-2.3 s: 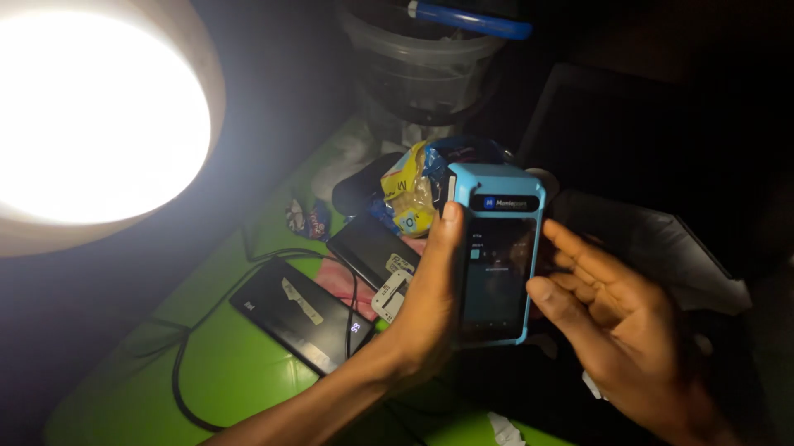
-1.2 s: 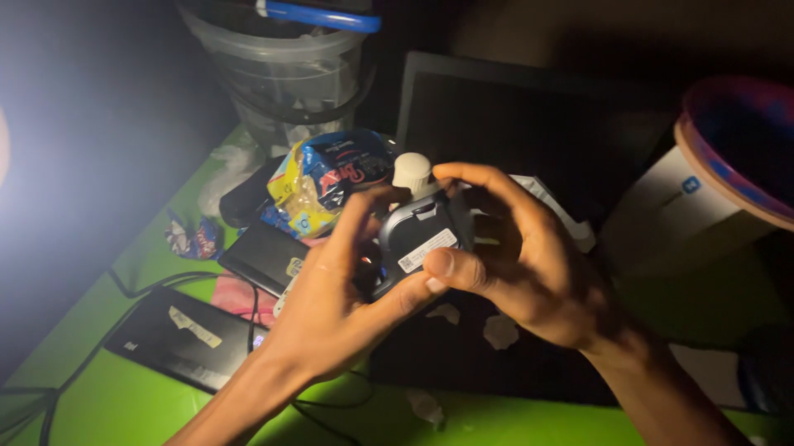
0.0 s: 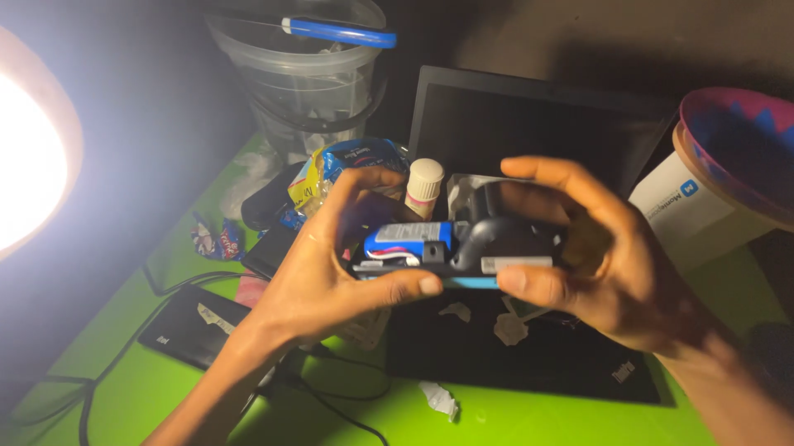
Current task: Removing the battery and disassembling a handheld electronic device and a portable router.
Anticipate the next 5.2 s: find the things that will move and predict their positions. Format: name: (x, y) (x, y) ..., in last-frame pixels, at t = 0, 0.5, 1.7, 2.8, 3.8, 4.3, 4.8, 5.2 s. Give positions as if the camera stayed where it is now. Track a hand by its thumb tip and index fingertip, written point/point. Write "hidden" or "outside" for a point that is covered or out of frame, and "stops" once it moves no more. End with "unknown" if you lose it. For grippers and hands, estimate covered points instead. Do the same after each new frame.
blue and black handheld payment terminal: (457, 242) (419, 194) (338, 238) (323, 233) (344, 237) (359, 249) (346, 246) (326, 235)
black plastic battery cover: hidden hidden hidden (464, 183) (453, 207) (450, 226) (463, 226) (448, 214)
left hand: (432, 288)/(403, 187) (351, 191)/(404, 195) (321, 208)/(374, 214) (231, 201)/(349, 170) (258, 194)/(373, 168) (276, 201)/(393, 188) (258, 193)/(384, 165) (234, 197)/(354, 177)
right hand: (517, 283)/(503, 180) (455, 189)/(455, 149) (445, 296)/(432, 274) (493, 206)/(472, 135) (456, 210)/(432, 166) (442, 236)/(425, 193) (456, 254)/(427, 237) (441, 272)/(440, 162)

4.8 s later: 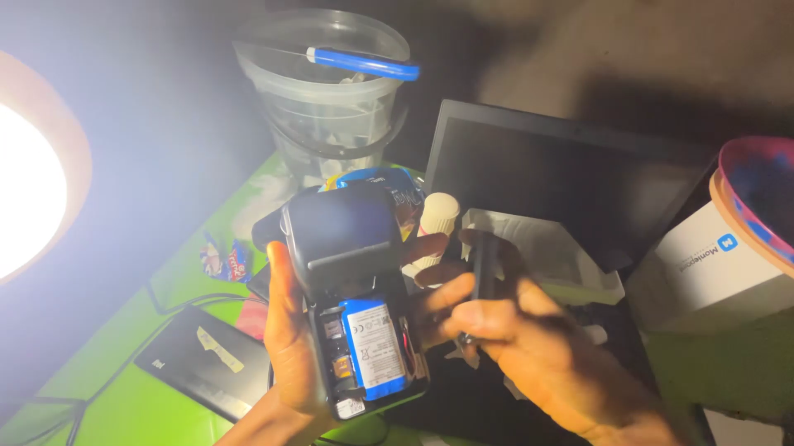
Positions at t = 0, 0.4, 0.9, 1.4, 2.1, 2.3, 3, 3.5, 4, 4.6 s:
blue and black handheld payment terminal: (355, 301) (336, 282) (366, 271) (377, 273) (365, 288) (371, 296) (367, 295) (379, 290) (459, 261) (441, 267)
black plastic battery cover: (481, 282) (466, 276) (403, 310) (403, 319) (379, 317) (382, 322) (377, 328) (401, 307) hidden hidden
left hand: (266, 242)/(400, 214) (243, 239)/(368, 221) (282, 264)/(389, 239) (304, 264)/(388, 246) (294, 254)/(401, 266) (299, 257)/(403, 266) (300, 257)/(398, 269) (302, 256)/(419, 256) (351, 244)/(432, 265) (353, 244)/(391, 237)
right hand: (472, 316)/(442, 288) (455, 343)/(460, 216) (402, 365)/(413, 264) (394, 382)/(398, 288) (424, 345)/(401, 308) (429, 348)/(398, 316) (417, 385)/(393, 323) (437, 354)/(420, 292) (518, 303)/(514, 252) (500, 294)/(490, 239)

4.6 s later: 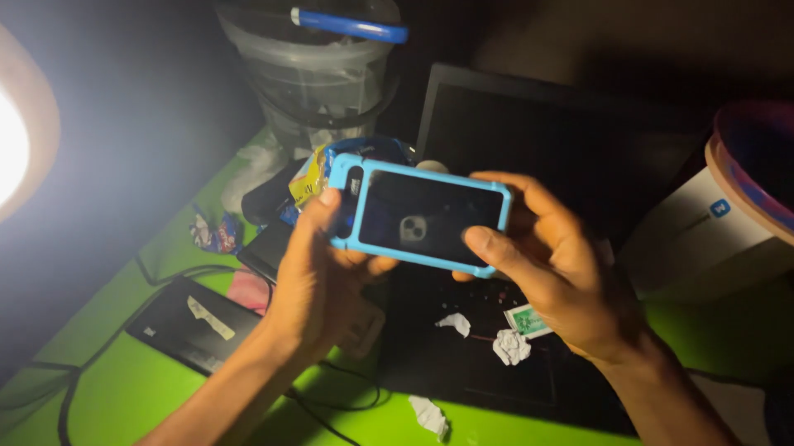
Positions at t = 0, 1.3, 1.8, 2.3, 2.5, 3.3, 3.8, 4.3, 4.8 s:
blue and black handheld payment terminal: (419, 216) (449, 256) (531, 218) (510, 209) (476, 206) (618, 288) (663, 348) (670, 311) (666, 307)
left hand: (327, 191)/(369, 189) (361, 210)/(392, 234) (398, 227)/(400, 235) (415, 243)/(411, 248) (420, 247)/(413, 249) (499, 317)/(490, 301) (476, 331)/(477, 310) (492, 346)/(491, 322) (487, 345)/(485, 325)
right hand: (477, 240)/(470, 188) (466, 320)/(457, 181) (536, 290)/(535, 152) (511, 280)/(521, 127) (471, 270)/(495, 91) (611, 357)/(583, 228) (686, 411)/(615, 293) (679, 365)/(654, 263) (687, 356)/(658, 264)

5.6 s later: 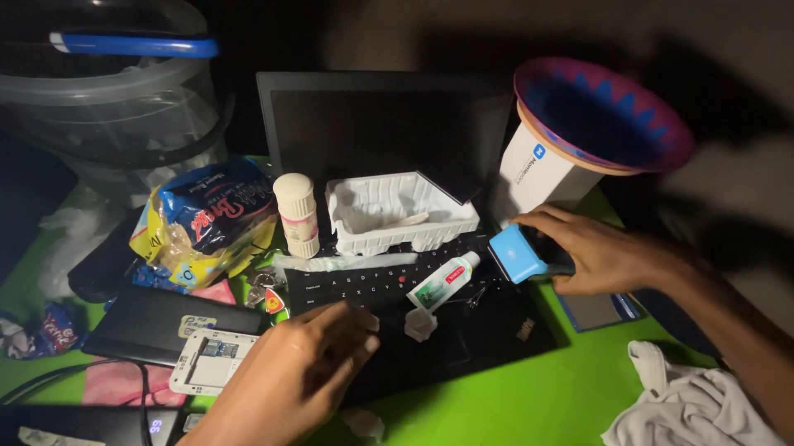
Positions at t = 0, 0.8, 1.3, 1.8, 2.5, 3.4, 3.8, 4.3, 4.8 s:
blue and black handheld payment terminal: (528, 253) (531, 256) (513, 268) stops
left hand: (366, 353)/(367, 329) (357, 328)/(355, 317) (280, 276)/(289, 262) (129, 232)/(184, 216) (184, 284)/(160, 253) (153, 299)/(127, 325) (162, 270)/(180, 279) (135, 270)/(120, 307) (166, 268)/(129, 275)
right hand: (551, 288)/(508, 220) (527, 287)/(498, 218) (503, 216)/(492, 199) (449, 91)/(365, 97) (400, 210)/(381, 189) (379, 259)/(341, 258) (370, 237)/(339, 200) (346, 236)/(365, 228) (365, 205)/(357, 242)

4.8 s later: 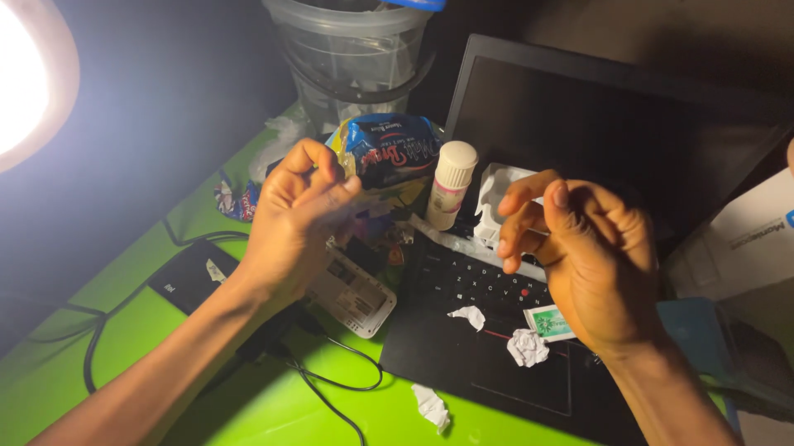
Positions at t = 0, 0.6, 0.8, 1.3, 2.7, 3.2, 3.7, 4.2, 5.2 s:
white portable router with open back: (351, 294) (351, 294) (351, 294) (356, 299) (449, 223) (450, 214) (450, 218) (453, 219) (449, 210)
left hand: (353, 186)/(327, 181) (364, 220)/(366, 202) (357, 272)/(374, 238) (341, 295)/(374, 270) (415, 256)/(415, 183) (402, 236)/(401, 160) (407, 258)/(404, 165) (405, 254)/(417, 190) (401, 242)/(403, 173)
right hand: (559, 190)/(531, 225) (434, 294)/(436, 278) (437, 294)/(434, 280) (438, 293)/(433, 284) (504, 226)/(489, 179) (480, 254)/(481, 188) (485, 243)/(499, 173) (490, 229)/(494, 176) (486, 244)/(494, 173)

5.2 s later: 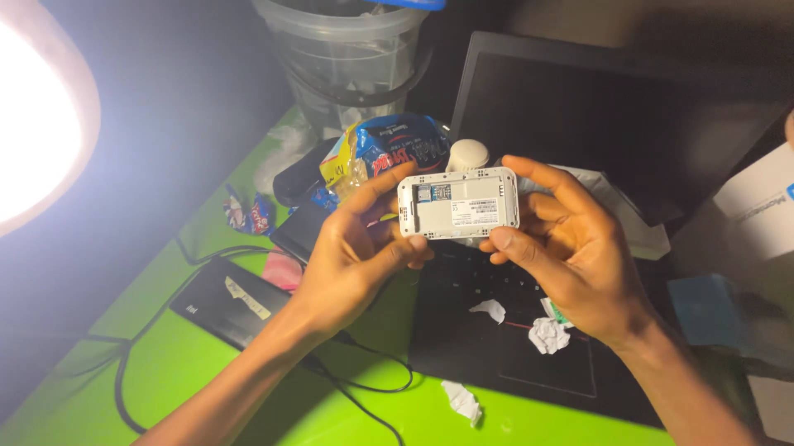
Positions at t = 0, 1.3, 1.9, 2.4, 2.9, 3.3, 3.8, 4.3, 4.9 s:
white portable router with open back: (458, 204) (467, 202) (458, 232) (430, 208) (444, 228) (455, 229) (454, 232) (467, 233) (465, 232)
left hand: (418, 240)/(414, 171) (430, 245)/(420, 173) (435, 249)/(418, 231) (424, 244)/(404, 194) (427, 238)/(429, 208) (435, 259)/(428, 180) (435, 266)/(430, 181) (435, 269)/(432, 189) (435, 267)/(433, 190)
right hand: (504, 236)/(506, 165) (514, 232)/(519, 157) (483, 239)/(486, 192) (460, 263)/(466, 198) (481, 276)/(494, 207) (495, 274)/(505, 207) (499, 270)/(507, 206) (509, 270)/(520, 206) (506, 274)/(517, 209)

